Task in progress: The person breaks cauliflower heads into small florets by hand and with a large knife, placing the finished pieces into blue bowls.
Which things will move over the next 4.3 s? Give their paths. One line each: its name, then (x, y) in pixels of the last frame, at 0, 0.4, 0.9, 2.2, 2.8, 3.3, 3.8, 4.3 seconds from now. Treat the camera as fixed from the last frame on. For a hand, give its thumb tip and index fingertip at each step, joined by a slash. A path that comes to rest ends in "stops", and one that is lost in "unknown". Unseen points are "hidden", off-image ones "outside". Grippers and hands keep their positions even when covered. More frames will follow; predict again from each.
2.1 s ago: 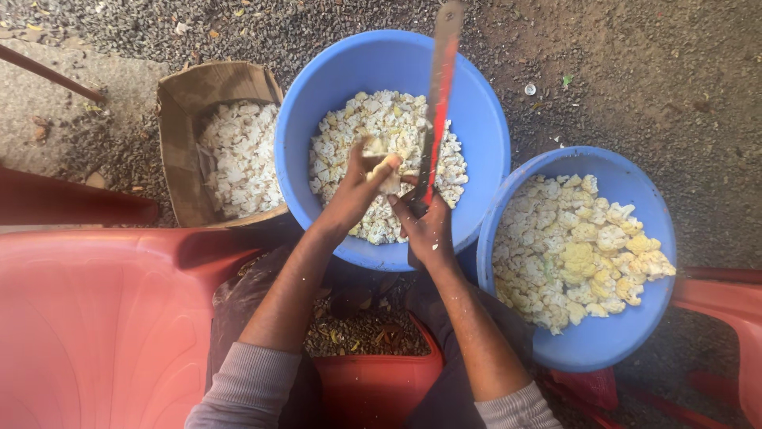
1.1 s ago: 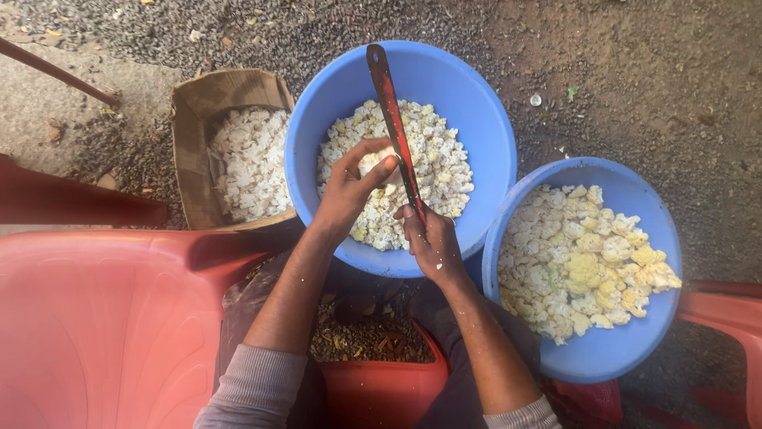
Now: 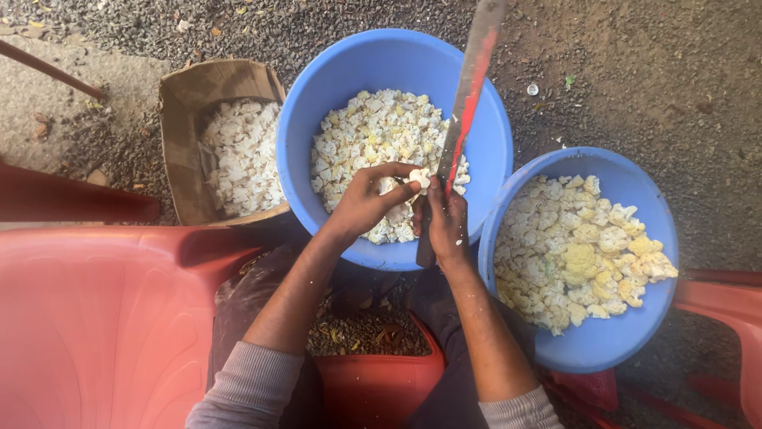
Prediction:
long red and black knife: (457, 133) (407, 125) (392, 129) (375, 147) (375, 137) (375, 145) (378, 152) (436, 127)
white cauliflower chunk: (418, 179) (400, 157) (388, 174) (371, 166) (374, 168) (363, 179) (380, 193) (402, 183)
left hand: (415, 186)/(418, 170) (403, 171)/(400, 153) (411, 182)/(405, 160) (394, 161)/(393, 161) (405, 172)/(397, 159) (392, 175)/(391, 154) (385, 181)/(391, 152) (377, 161)/(397, 160)
right hand: (435, 178)/(420, 199) (413, 194)/(408, 201) (408, 200)/(408, 196) (398, 209)/(398, 214) (392, 204)/(392, 220) (372, 221)/(377, 248) (379, 217)/(381, 240) (407, 188)/(395, 192)

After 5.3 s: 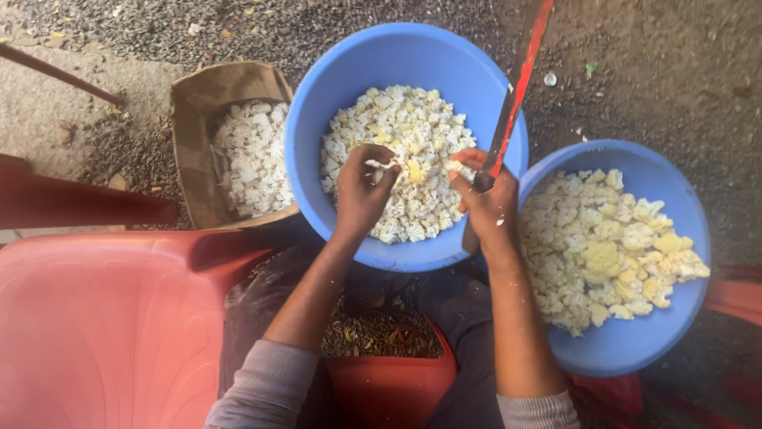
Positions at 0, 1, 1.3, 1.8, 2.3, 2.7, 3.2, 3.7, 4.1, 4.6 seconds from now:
long red and black knife: (510, 113) (430, 140) (353, 158) (382, 151) (374, 140) (374, 137) (366, 151) (476, 128) (528, 127) (518, 127)
white cauliflower chunk: (381, 167) (365, 183) (350, 160) (358, 157) (366, 155) (360, 154) (359, 156) (371, 147) hidden hidden
left hand: (398, 168)/(389, 159) (358, 168)/(374, 155) (350, 148)/(366, 141) (370, 149)/(380, 128) (346, 145)/(369, 136) (349, 142)/(356, 141) (380, 158)/(374, 137) (380, 156)/(369, 149) (431, 231)/(453, 210) (380, 170)/(375, 136)
right hand: (454, 178)/(460, 162) (423, 181)/(409, 191) (383, 211)/(381, 214) (387, 210)/(371, 229) (386, 206)/(380, 221) (386, 204)/(381, 217) (376, 216)/(372, 232) (452, 165)/(435, 178) (485, 182)/(465, 190) (482, 178)/(467, 182)

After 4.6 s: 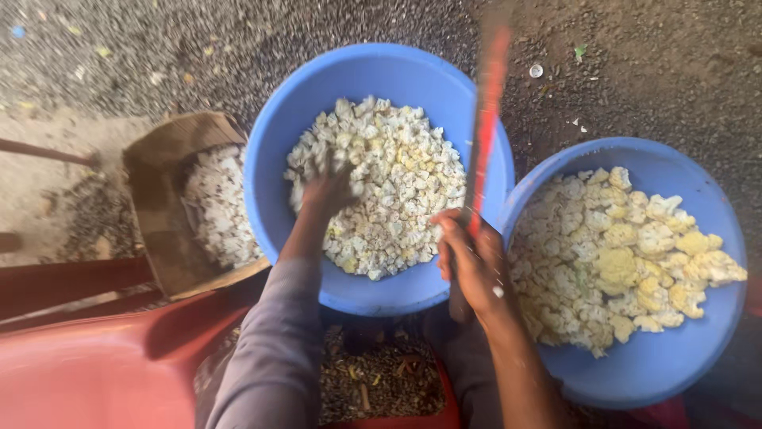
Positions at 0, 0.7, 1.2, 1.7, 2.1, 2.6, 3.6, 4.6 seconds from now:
long red and black knife: (481, 161) (544, 179) (529, 209) (605, 215) (603, 184) (646, 210) (360, 271) (418, 306)
large blue basin of small florets: (379, 179) (370, 168) (377, 212) (389, 221) (394, 253) stops
pale yellow cauliflower chunk: hidden hidden hidden hidden (581, 229) (576, 237) (356, 297) (371, 304)
left hand: (359, 201)/(350, 164) (410, 292)/(407, 279) (387, 323)/(382, 316) (413, 303)/(406, 303) (638, 299)/(622, 283) (598, 271)/(575, 236) (321, 287)/(356, 271) (364, 297)/(378, 277)
right hand: (447, 225)/(433, 228) (495, 244)/(488, 235) (497, 251)/(495, 244) (545, 263)/(552, 241) (567, 232)/(599, 227) (580, 248)/(587, 240) (398, 351)/(402, 328) (408, 365)/(396, 343)

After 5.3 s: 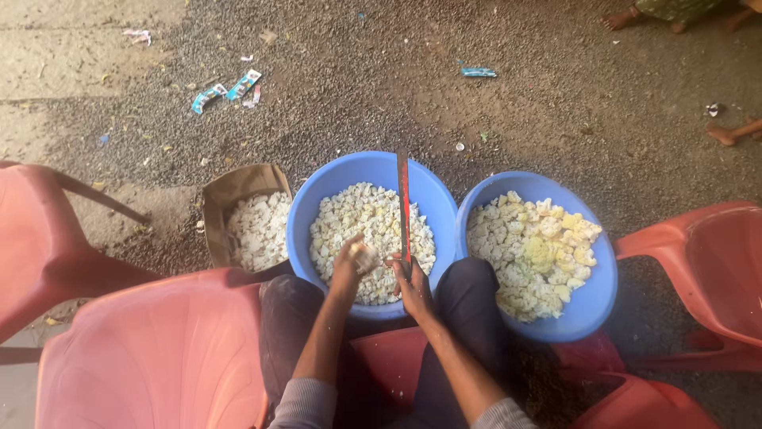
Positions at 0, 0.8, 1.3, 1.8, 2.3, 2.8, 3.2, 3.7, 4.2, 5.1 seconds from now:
long red and black knife: (405, 220) (356, 254) (360, 247) (383, 246) (357, 258) (354, 264) (363, 216) (355, 205) (353, 256) (357, 246)
pale yellow cauliflower chunk: (363, 254) (346, 251) (346, 245) (354, 250) (350, 254) (355, 248) (348, 245) (347, 249) (365, 259) (358, 258)
left hand: (362, 255)/(361, 241) (353, 235)/(356, 243) (358, 236)/(353, 231) (348, 236)/(352, 236) (328, 236)/(351, 239) (337, 231)/(351, 227) (335, 236)/(349, 233) (326, 235)/(346, 234) (365, 243)/(372, 249) (360, 251)/(367, 249)
right hand: (395, 266)/(394, 258) (373, 298)/(378, 291) (371, 296)/(370, 292) (383, 283)/(372, 284) (369, 300)/(381, 299) (358, 309)/(368, 310) (350, 253)/(356, 267) (369, 254)/(374, 253) (374, 292)/(380, 284) (371, 292)/(379, 287)

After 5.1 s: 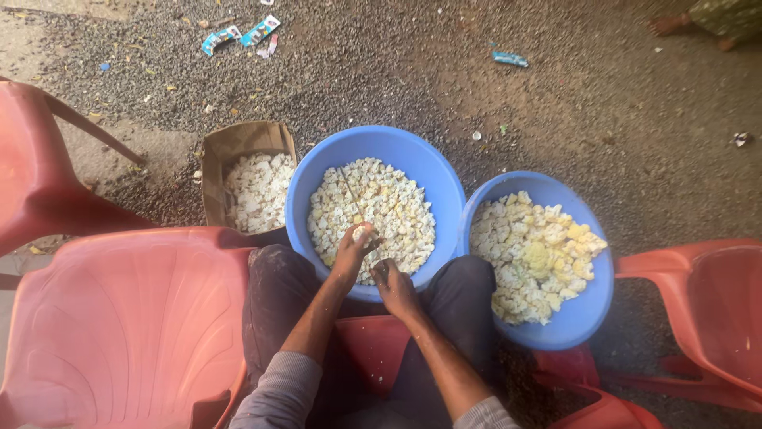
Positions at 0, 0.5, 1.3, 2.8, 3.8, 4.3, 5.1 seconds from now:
long red and black knife: (363, 223) (383, 232) (366, 218) (367, 228) (441, 190) (504, 215) (586, 247)
left hand: (366, 228)/(372, 227) (368, 234)/(376, 228) (379, 234)/(374, 227) (353, 222)/(371, 234) (383, 222)/(366, 205) (508, 268)/(490, 262) (491, 236)/(472, 232)
right hand: (371, 272)/(379, 267) (374, 268)/(370, 270) (369, 264)/(374, 260) (369, 265)/(376, 253) (418, 251)/(415, 235) (525, 281)/(537, 281) (524, 254)/(533, 242)

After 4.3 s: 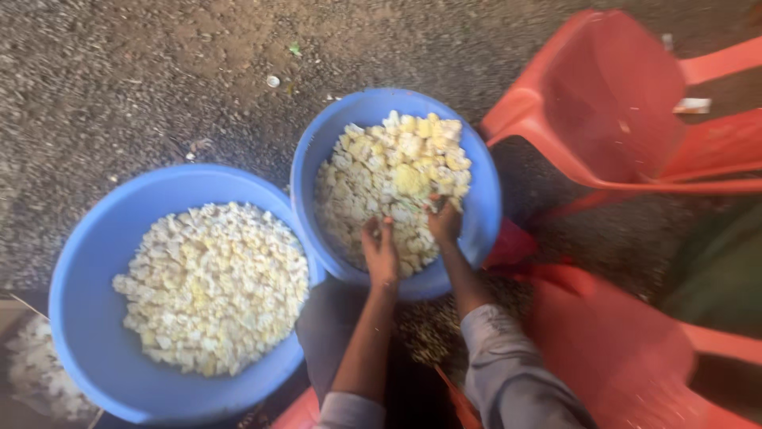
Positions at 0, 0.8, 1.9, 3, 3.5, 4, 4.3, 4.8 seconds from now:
long red and black knife: (326, 194) (439, 139) (240, 257) (179, 367) (169, 385) (177, 389) (176, 376) (195, 330)
cream cauliflower chunk with stalk: hidden (368, 190) (138, 388) (184, 391) (178, 388) (177, 381) (174, 381) (210, 363)
left hand: (387, 218)/(374, 217) (343, 210)/(330, 210) (140, 376)/(109, 376) (138, 396)/(182, 365) (199, 374)/(195, 369) (188, 372)/(182, 365) (188, 368)/(174, 356) (190, 356)/(192, 339)
right hand: (421, 199)/(432, 190) (391, 195)/(395, 167) (243, 325)/(258, 283) (235, 403)/(240, 390) (226, 413)/(240, 392) (222, 422)/(242, 415) (232, 400)/(242, 383) (213, 390)/(218, 368)

